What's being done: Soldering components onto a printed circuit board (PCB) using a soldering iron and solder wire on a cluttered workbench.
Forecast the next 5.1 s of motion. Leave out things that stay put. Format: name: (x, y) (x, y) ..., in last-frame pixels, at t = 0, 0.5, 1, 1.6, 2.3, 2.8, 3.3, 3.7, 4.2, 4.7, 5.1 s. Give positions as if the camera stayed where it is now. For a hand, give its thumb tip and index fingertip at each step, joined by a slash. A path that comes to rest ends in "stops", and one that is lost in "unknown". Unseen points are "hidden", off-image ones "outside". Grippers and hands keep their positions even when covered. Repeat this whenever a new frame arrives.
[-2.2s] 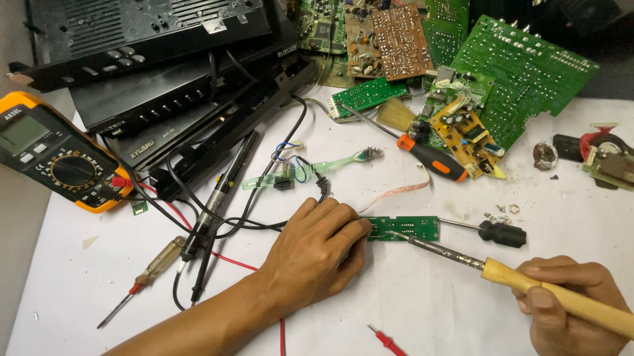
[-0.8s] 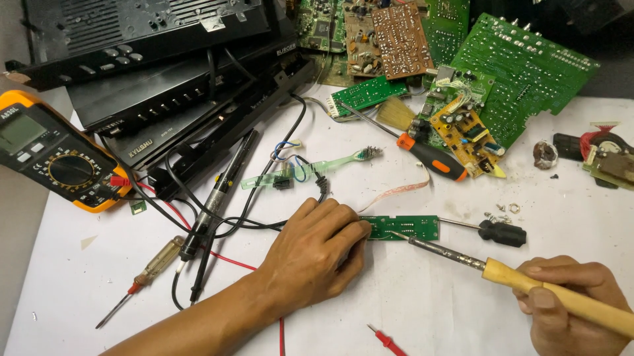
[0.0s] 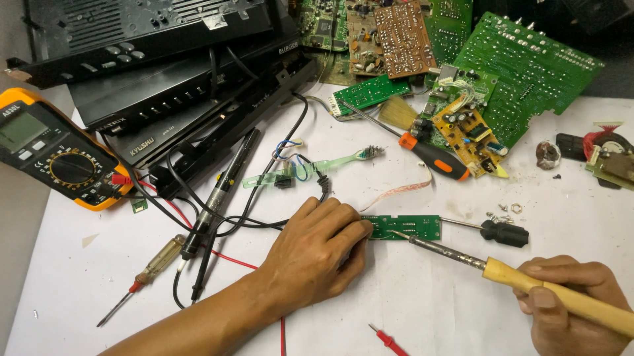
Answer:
soldering iron with wooden handle: (511, 278) (513, 277) (515, 272) (521, 260) (526, 248) (527, 246) (529, 247) (530, 245) (571, 230) stops
long narrow green circuit board: (379, 227) (379, 228) (379, 227) (381, 227) (374, 227) (374, 227) (378, 228) (378, 227) (394, 249) (406, 261) (410, 264)
blue spool of solder wire: hidden hidden hidden hidden hidden hidden hidden (336, 259) (334, 275) stops
left hand: (365, 239)/(368, 231) (364, 239)/(367, 231) (365, 239)/(367, 231) (368, 246)/(368, 236) (377, 283)/(379, 280) (367, 290)/(358, 285) (371, 250)/(369, 243) (361, 245)/(362, 217) (381, 263)/(383, 248) (379, 273)/(380, 261) (377, 275)/(379, 265)
right hand: (538, 278)/(541, 275) (545, 283)/(542, 270) (549, 280)/(546, 268) (571, 264)/(554, 264) (574, 253)/(563, 251) (579, 247)/(565, 248) (583, 251)/(569, 253) (586, 252)/(570, 250) (628, 238)/(621, 236) (633, 231)/(620, 234) outside/(624, 236)

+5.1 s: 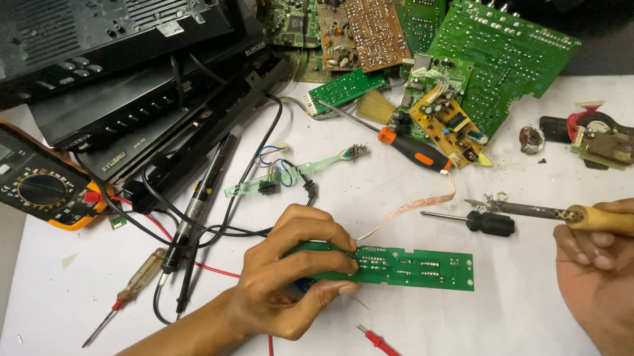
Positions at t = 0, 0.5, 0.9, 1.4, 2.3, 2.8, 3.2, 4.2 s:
soldering iron with wooden handle: (563, 216) (562, 215) (563, 216) (556, 221) (541, 225) (524, 224) (520, 223) (518, 230)
long narrow green circuit board: (382, 266) (382, 267) (382, 267) (379, 262) (372, 242) (373, 253) (372, 249) (385, 247)
blue spool of solder wire: (304, 285) (303, 286) (303, 286) (302, 283) (316, 268) (311, 289) hidden hidden
left hand: (351, 279)/(354, 268) (349, 281)/(352, 267) (350, 283)/(352, 268) (348, 276)/(351, 263) (349, 259)/(356, 246) (343, 315)/(335, 278) (327, 298)/(318, 291) (328, 274)/(323, 269)
right hand: (625, 213)/(612, 218) (593, 250)/(613, 223) (597, 238)/(613, 222) (609, 215)/(609, 221) (601, 215)/(593, 227) (600, 217)/(574, 229) (593, 214)/(566, 227) (577, 231)/(563, 230)

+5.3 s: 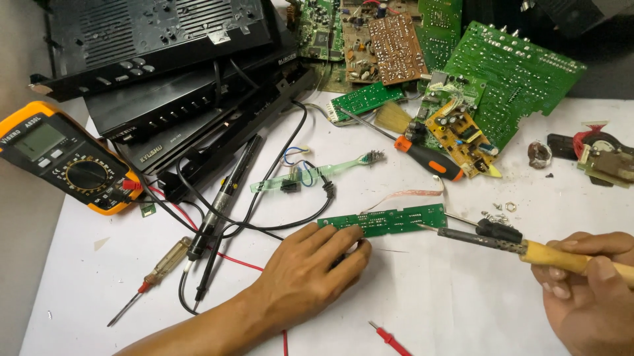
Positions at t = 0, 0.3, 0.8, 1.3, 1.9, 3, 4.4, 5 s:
soldering iron with wooden handle: (530, 252) (520, 254) (513, 266) (507, 271) stops
left hand: (364, 251)/(361, 249) (352, 240)/(352, 233) (353, 229)/(350, 227) (353, 226)/(348, 242) (354, 230)/(350, 243) (358, 234)/(354, 243) stops
right hand: (591, 257)/(573, 258) (573, 270)/(554, 257) (549, 270)/(543, 261) (533, 269)/(534, 272) stops

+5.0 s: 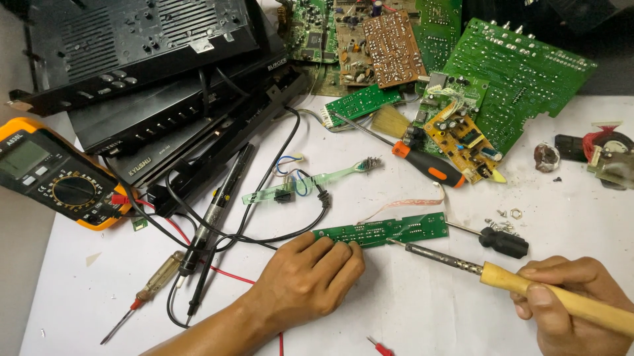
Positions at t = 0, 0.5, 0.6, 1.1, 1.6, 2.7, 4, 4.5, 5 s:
soldering iron with wooden handle: (508, 283) (515, 274) (514, 273) (524, 250) (550, 233) (497, 256) (468, 273) (446, 296) (459, 287)
blue spool of solder wire: hidden hidden hidden (284, 248) (244, 220) hidden hidden hidden hidden
left hand: (355, 250)/(351, 256) (352, 245)/(346, 247) (351, 244)/(344, 248) (314, 230)/(306, 231) (266, 197)/(274, 203) (283, 256)/(281, 252) (295, 259)/(296, 260) (352, 352)/outside outside
right hand: (534, 280)/(536, 282) (549, 277)/(544, 275) (549, 279)/(547, 275) (581, 260)/(563, 260) (612, 261)/(607, 242) (542, 267)/(540, 257) (521, 324)/(501, 276) (393, 348)/(375, 328) (451, 330)/(448, 301)

